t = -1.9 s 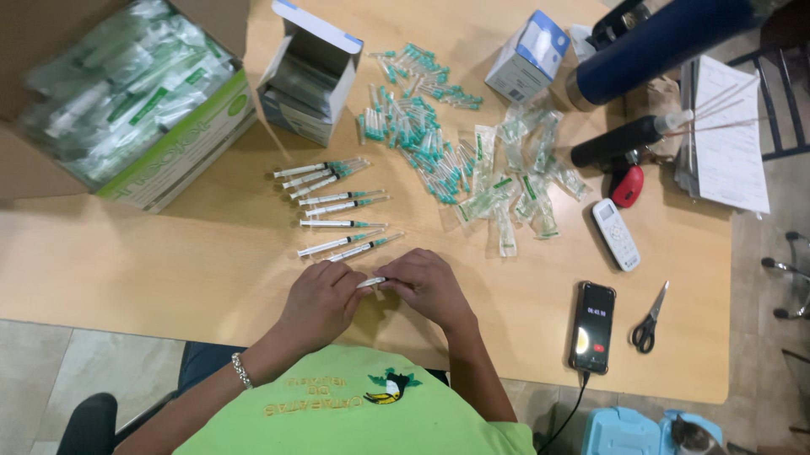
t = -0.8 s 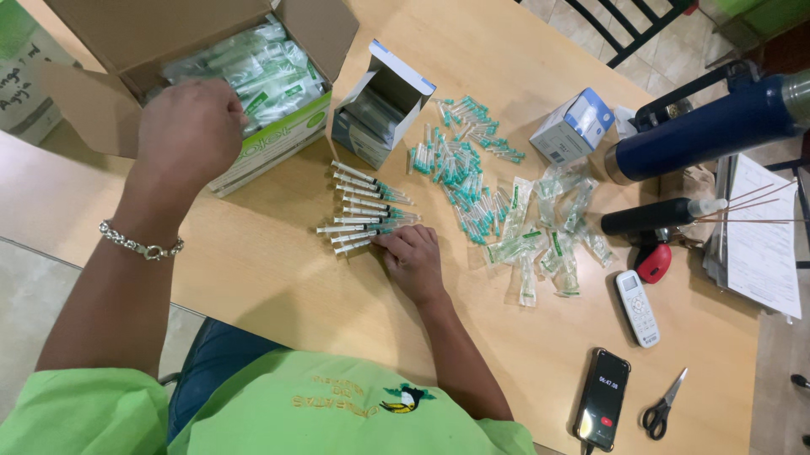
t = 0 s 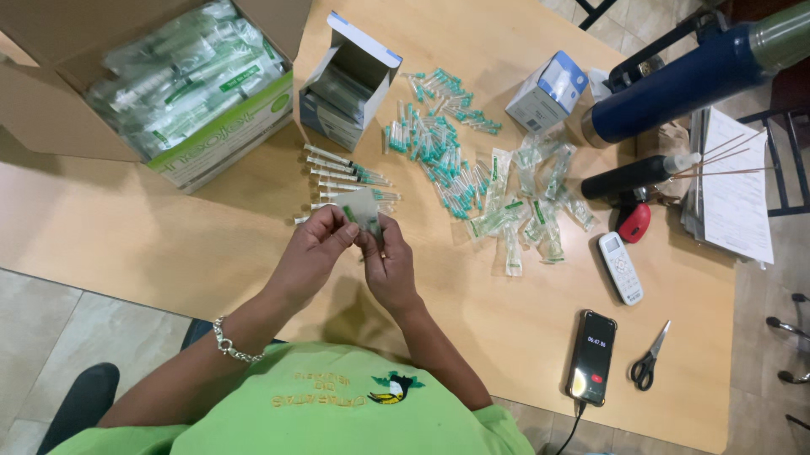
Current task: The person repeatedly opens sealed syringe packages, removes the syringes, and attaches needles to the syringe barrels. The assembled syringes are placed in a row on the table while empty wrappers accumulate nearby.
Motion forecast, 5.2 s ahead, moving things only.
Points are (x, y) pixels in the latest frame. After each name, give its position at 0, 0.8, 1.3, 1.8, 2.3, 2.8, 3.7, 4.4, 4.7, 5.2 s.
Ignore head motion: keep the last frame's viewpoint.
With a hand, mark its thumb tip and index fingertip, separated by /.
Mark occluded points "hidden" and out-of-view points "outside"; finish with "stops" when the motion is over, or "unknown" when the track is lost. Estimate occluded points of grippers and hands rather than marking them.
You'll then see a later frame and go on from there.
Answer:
clear syringe with white plunger: (361, 217) (348, 236) (340, 241) (343, 242) (344, 234) (385, 223) (291, 207) (292, 212) (296, 214) (313, 223)
clear and green syringe wrapper: (358, 211) (347, 237) (340, 242) (344, 243) (345, 235) (369, 229) (410, 199) (527, 191) (521, 184) (500, 181)
left hand: (360, 224)/(358, 230) (345, 222)/(351, 216) (352, 245)/(342, 245) (343, 238)/(321, 254) (317, 245)/(313, 246) (345, 237)/(345, 254) (274, 196)/(285, 201) (277, 201)/(290, 204) (283, 201)/(296, 204) (308, 216)/(318, 219)
right hand: (365, 234)/(367, 219) (364, 245)/(359, 230) (366, 241)/(359, 234) (357, 242)/(352, 235) (359, 242)/(351, 228) (393, 231)/(388, 220) (445, 240)/(443, 240) (526, 211)/(532, 213) (533, 208)/(535, 211) (506, 222)/(512, 222)

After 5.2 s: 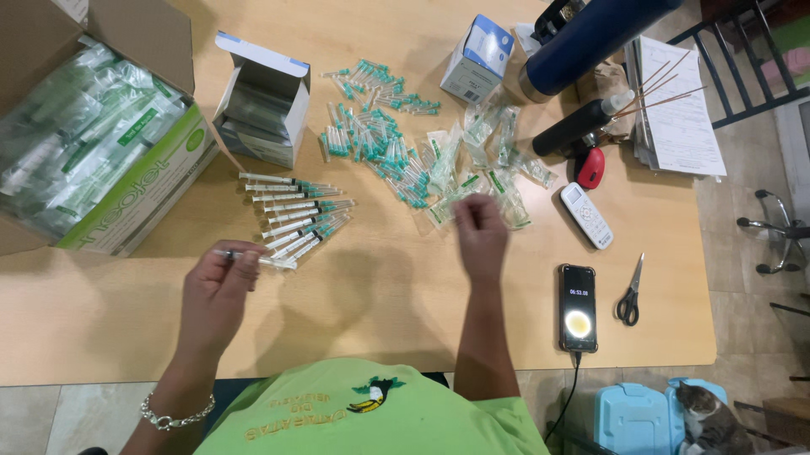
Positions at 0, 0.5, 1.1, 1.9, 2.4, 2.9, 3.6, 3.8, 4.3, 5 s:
clear syringe with white plunger: (258, 259) (299, 271) (348, 259) (385, 226) (345, 242) (313, 278) (323, 288) (325, 300) (331, 297) (322, 280)
capped needle with green hub: hidden hidden hidden hidden (326, 231) (305, 261) (310, 273) (307, 292) (317, 285) (356, 263)
left hand: (251, 253)/(262, 253) (298, 267)/(298, 267) (314, 191)/(310, 186) (331, 158)/(330, 160) (318, 235)/(324, 231) (298, 265)/(302, 258) (306, 275)/(309, 271) (302, 295)/(301, 299) (301, 294)/(299, 289) (342, 283)/(335, 276)
right hand: (459, 205)/(465, 204) (312, 278)/(299, 255) (343, 259)/(339, 252) (378, 228)/(376, 219) (345, 246)/(334, 229) (321, 276)/(313, 263) (326, 285)/(319, 271) (326, 299)/(327, 286) (332, 293)/(326, 286) (387, 249)/(379, 241)

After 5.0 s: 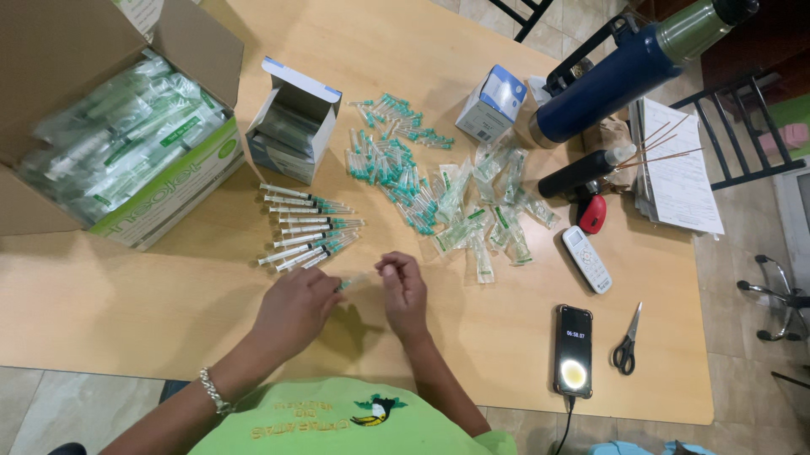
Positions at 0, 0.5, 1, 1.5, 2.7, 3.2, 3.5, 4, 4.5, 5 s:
clear syringe with white plunger: hidden hidden hidden hidden (337, 291) (333, 309) (331, 310) (330, 295) (348, 287) (309, 302)
clear and green syringe wrapper: hidden hidden hidden hidden (335, 289) (335, 309) (335, 310) (332, 296) (340, 295) (314, 317)
left hand: (343, 296)/(336, 289) (350, 288)/(343, 282) (232, 204)/(215, 198) (117, 153)/(94, 148) (323, 287)/(318, 280) (320, 318)/(314, 309) (321, 312)/(307, 313) (309, 306)/(298, 306) (332, 301)/(317, 315) (310, 302)/(314, 296)
right hand: (390, 266)/(383, 258) (399, 262)/(393, 255) (329, 304)/(327, 295) (327, 299)/(329, 290) (342, 305)/(340, 294) (350, 311)/(349, 303) (347, 311)/(347, 302) (342, 299)/(335, 288) (357, 296)/(352, 286) (340, 311)/(336, 308)

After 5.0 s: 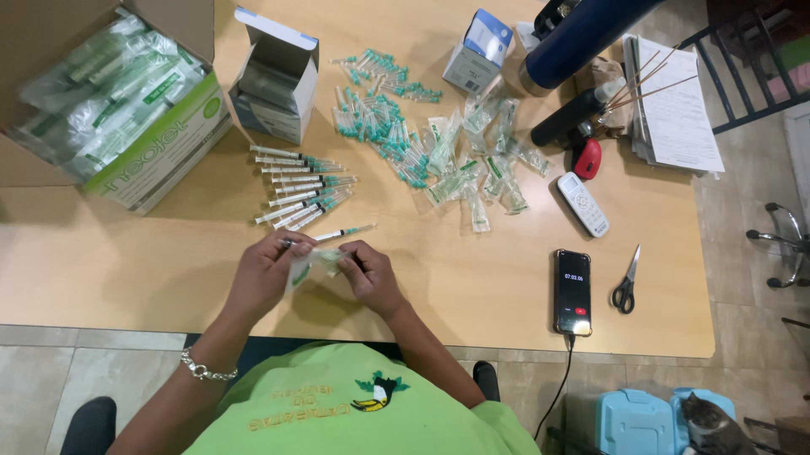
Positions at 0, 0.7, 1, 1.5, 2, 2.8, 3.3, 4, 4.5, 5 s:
clear syringe with white plunger: (308, 249) (282, 245) (327, 255) (315, 258) (316, 258) (315, 256) (315, 254) (314, 255) (316, 255) (321, 255)
clear and green syringe wrapper: (314, 263) (423, 210) (416, 204) (491, 141) (480, 146) hidden hidden hidden hidden hidden
left hand: (307, 247)/(312, 241) (288, 230)/(295, 247) (342, 256)/(341, 257) (331, 257)/(329, 259) (332, 258)/(330, 262) (330, 257)/(329, 261) (330, 256)/(329, 259) (328, 257)/(328, 260) (330, 257)/(329, 261) (337, 256)/(334, 260)
right hand: (338, 257)/(335, 256) (420, 247)/(413, 247) (413, 241)/(410, 242) (485, 167)/(488, 176) (465, 159)/(506, 139) (474, 157)/(467, 152) (440, 143)/(438, 130) (502, 103)/(494, 97) (546, 102)/(532, 111) (502, 212)/(488, 209)

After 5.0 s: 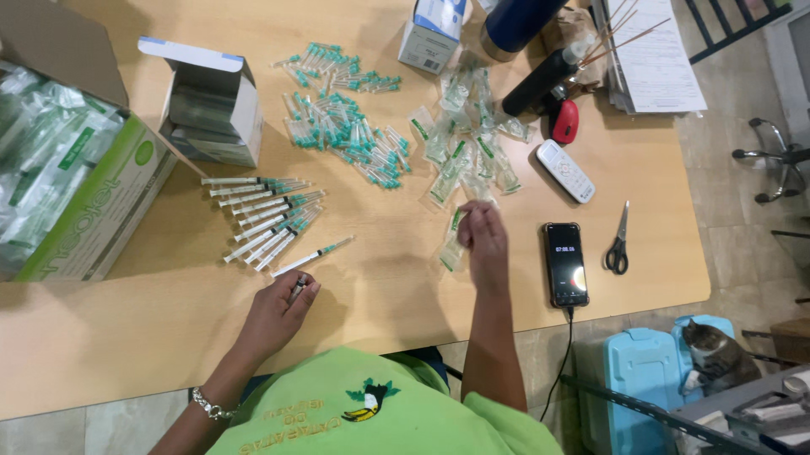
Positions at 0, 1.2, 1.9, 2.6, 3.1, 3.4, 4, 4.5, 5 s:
clear syringe with white plunger: (299, 287) (338, 254) stops
capped needle with green hub: hidden (372, 212) (371, 224) (358, 231) (352, 235) (350, 239) (347, 247) (347, 243) (350, 237)
left hand: (315, 285)/(313, 288) (354, 256)/(351, 259) (354, 253)/(352, 253) (352, 252)/(354, 248) (353, 253)/(354, 250) (352, 254)/(353, 253) (355, 257)/(355, 258) (352, 258)/(354, 262) (347, 260)/(347, 257)
right hand: (479, 210)/(464, 208) (386, 196)/(374, 199) (383, 205)/(372, 210) (370, 213)/(361, 215) (366, 221)/(358, 220) (361, 226)/(356, 222) (351, 235)/(354, 228) (345, 237)/(350, 227) (339, 240)/(344, 234)

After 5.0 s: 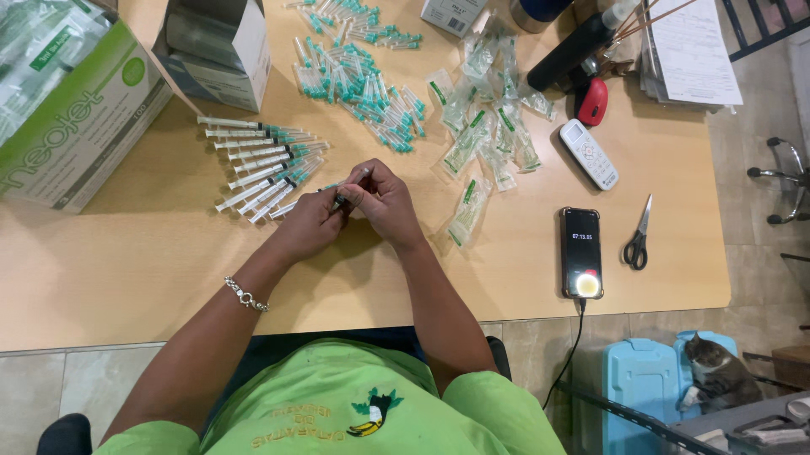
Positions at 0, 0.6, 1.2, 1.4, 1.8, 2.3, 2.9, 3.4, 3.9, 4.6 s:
clear syringe with white plunger: (283, 210) (283, 210) (283, 210) (283, 210) (283, 210) (283, 210) (283, 210) (302, 193) (271, 194) (271, 194)
capped needle with green hub: hidden (334, 187) (334, 187) (334, 187) (334, 187) (334, 187) (334, 187) (334, 175) (303, 167) (303, 167)
clear syringe with white plunger: (337, 202) (351, 210) (350, 202) (348, 203) (329, 216) (321, 213) (325, 216) (312, 203) (278, 203) (277, 206)
capped needle with green hub: (353, 183) (377, 180) (371, 168) (368, 168) (359, 186) (353, 190) (355, 198) (340, 186) (304, 176) (304, 172)
left hand: (348, 212)/(348, 209) (342, 210)/(351, 226) (345, 199)/(355, 214) (342, 200)/(353, 215) (317, 216)/(335, 225) (310, 217)/(325, 218) (320, 226)/(308, 218) (311, 209)/(291, 204) (34, 69)/(2, 62) outside
right hand: (341, 185)/(347, 180) (366, 183)/(366, 173) (360, 180)/(359, 166) (356, 184)/(355, 169) (348, 195)/(350, 182) (330, 201)/(340, 194) (396, 156)/(386, 158) (324, 211)/(329, 202) (285, 208)/(301, 200) (308, 186)/(321, 195)

